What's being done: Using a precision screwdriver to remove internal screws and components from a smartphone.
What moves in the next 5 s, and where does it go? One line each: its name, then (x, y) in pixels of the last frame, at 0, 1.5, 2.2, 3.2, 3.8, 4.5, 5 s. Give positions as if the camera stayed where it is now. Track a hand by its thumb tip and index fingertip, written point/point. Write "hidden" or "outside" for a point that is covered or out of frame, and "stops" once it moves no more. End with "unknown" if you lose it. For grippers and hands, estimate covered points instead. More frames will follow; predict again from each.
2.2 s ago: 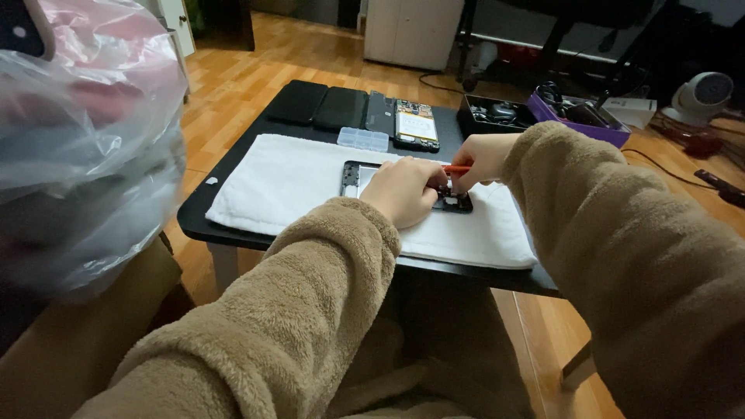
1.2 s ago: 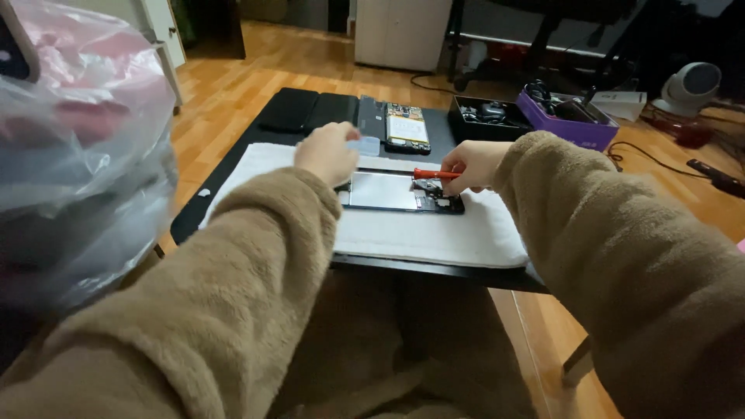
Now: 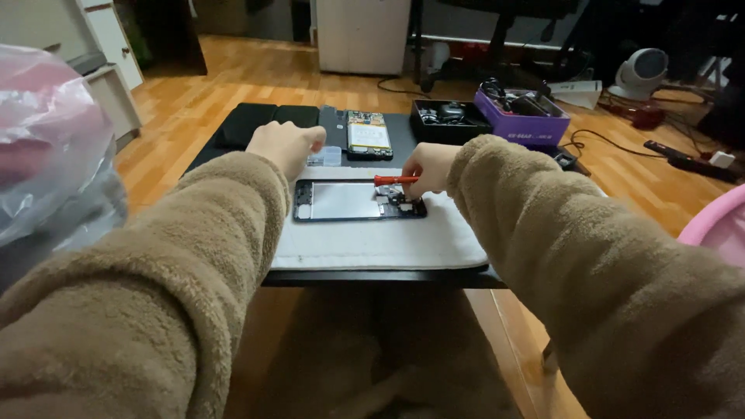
left hand: (302, 153)/(313, 154) (309, 161)/(317, 165) (309, 165)/(313, 161) (316, 163)/(311, 158) (305, 149)/(307, 148) (307, 162)/(310, 153) (361, 160)/(361, 156)

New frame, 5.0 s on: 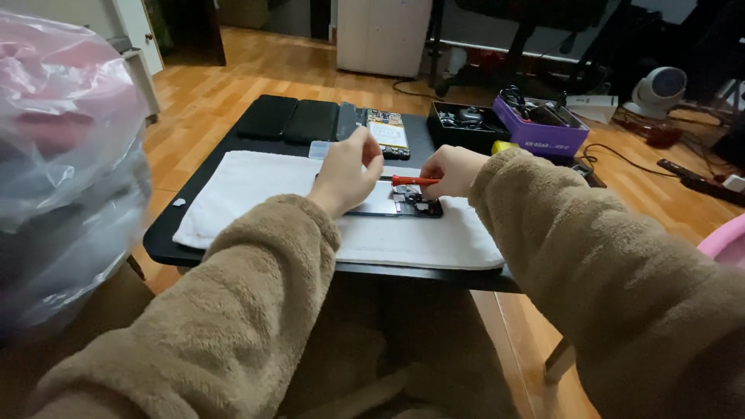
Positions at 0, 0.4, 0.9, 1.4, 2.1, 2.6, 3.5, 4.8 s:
red precision screwdriver: (413, 180) (416, 182) (420, 176) (454, 117) (450, 126) (451, 128) (444, 128) (442, 124)
left hand: (379, 160)/(379, 156) (391, 174)/(390, 170) (389, 176)/(391, 159) (391, 175)/(392, 153) (391, 173)/(395, 154) (391, 168)/(399, 163) (386, 172)/(394, 159) (386, 171)/(385, 145)
right hand: (424, 195)/(420, 188) (424, 195)/(420, 187) (427, 189)/(420, 183) (450, 99)/(415, 124) (416, 132)/(414, 140) (418, 132)/(414, 140) (413, 133)/(409, 141) (419, 114)/(410, 138)

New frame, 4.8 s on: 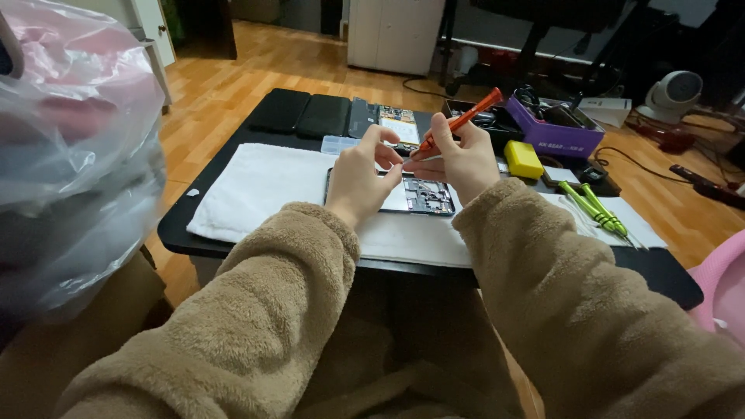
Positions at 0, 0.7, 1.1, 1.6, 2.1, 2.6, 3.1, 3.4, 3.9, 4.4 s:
red precision screwdriver: (458, 122) (456, 125) (453, 124) (465, 129) (471, 129) (475, 133) (476, 135) (477, 136) (478, 139) (489, 144)
left hand: (399, 168)/(398, 142) (399, 167)/(397, 142) (402, 172)/(402, 146) (410, 171)/(411, 155) (412, 164)/(410, 145) (405, 166)/(407, 140) (406, 168)/(408, 140) (408, 169)/(411, 141) (412, 173)/(416, 147) (411, 177)/(421, 157)
right hand: (434, 112)/(425, 136) (430, 117)/(424, 136) (428, 117)/(424, 134) (441, 123)/(435, 138) (449, 119)/(437, 138) (454, 120)/(442, 136) (455, 122)/(443, 138) (455, 124)/(445, 140) (456, 127)/(447, 143) (466, 134)/(459, 149)

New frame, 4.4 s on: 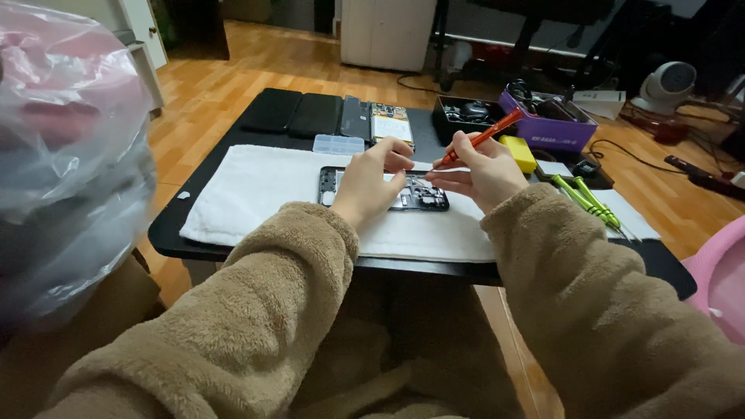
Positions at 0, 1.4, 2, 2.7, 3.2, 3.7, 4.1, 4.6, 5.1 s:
left hand: (402, 175)/(411, 154) (435, 191)/(434, 183) (432, 190)/(435, 189) (427, 190)/(432, 187) (429, 190)/(433, 186) (433, 189)/(434, 186) (433, 190)/(433, 193) (424, 186)/(431, 183) (413, 191)/(425, 191)
right hand: (455, 130)/(449, 145) (457, 143)/(453, 160) (457, 143)/(454, 159) (449, 144)/(447, 159) (453, 144)/(449, 159) stops

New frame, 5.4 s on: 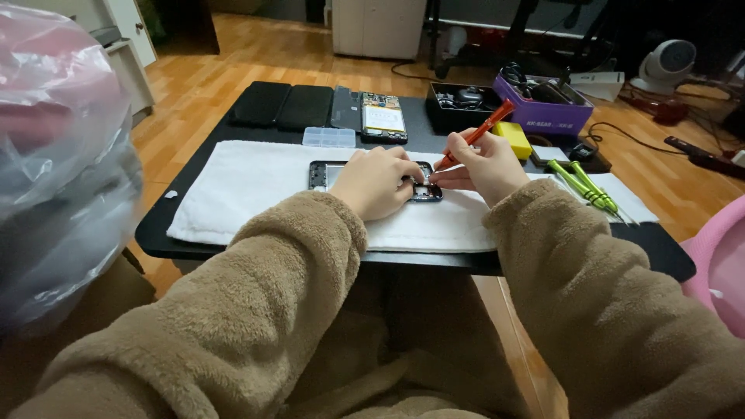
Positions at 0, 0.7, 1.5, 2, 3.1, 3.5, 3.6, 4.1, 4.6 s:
left hand: (412, 185)/(421, 182) (424, 193)/(429, 191) (432, 199)/(424, 189) (430, 201)/(423, 190) (426, 212)/(421, 193) (426, 211)/(420, 193) (427, 208)/(419, 193) (423, 210)/(418, 190) (425, 215)/(420, 190)

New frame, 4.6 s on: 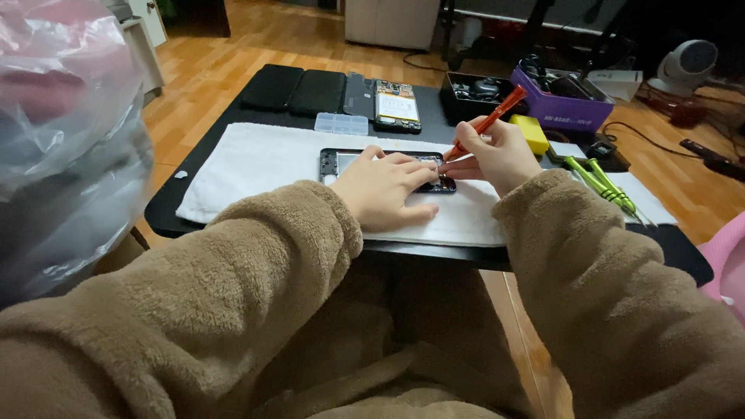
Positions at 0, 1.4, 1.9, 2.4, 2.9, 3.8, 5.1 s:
red precision screwdriver: (483, 125) (473, 125) (473, 125) (469, 123) (463, 119) (455, 115) (475, 129)
left hand: (438, 207)/(433, 182) (440, 208)/(430, 184) (441, 208)/(431, 183) (441, 208)/(430, 183) (411, 156)/(423, 151) (447, 158)/(442, 142) (437, 180)/(445, 173)
right hand: (457, 121)/(455, 139) (447, 127)/(446, 140) (449, 125)/(447, 140) (443, 128)/(443, 141) (436, 136)/(436, 141) (429, 133)/(437, 148) (452, 154)/(440, 152)

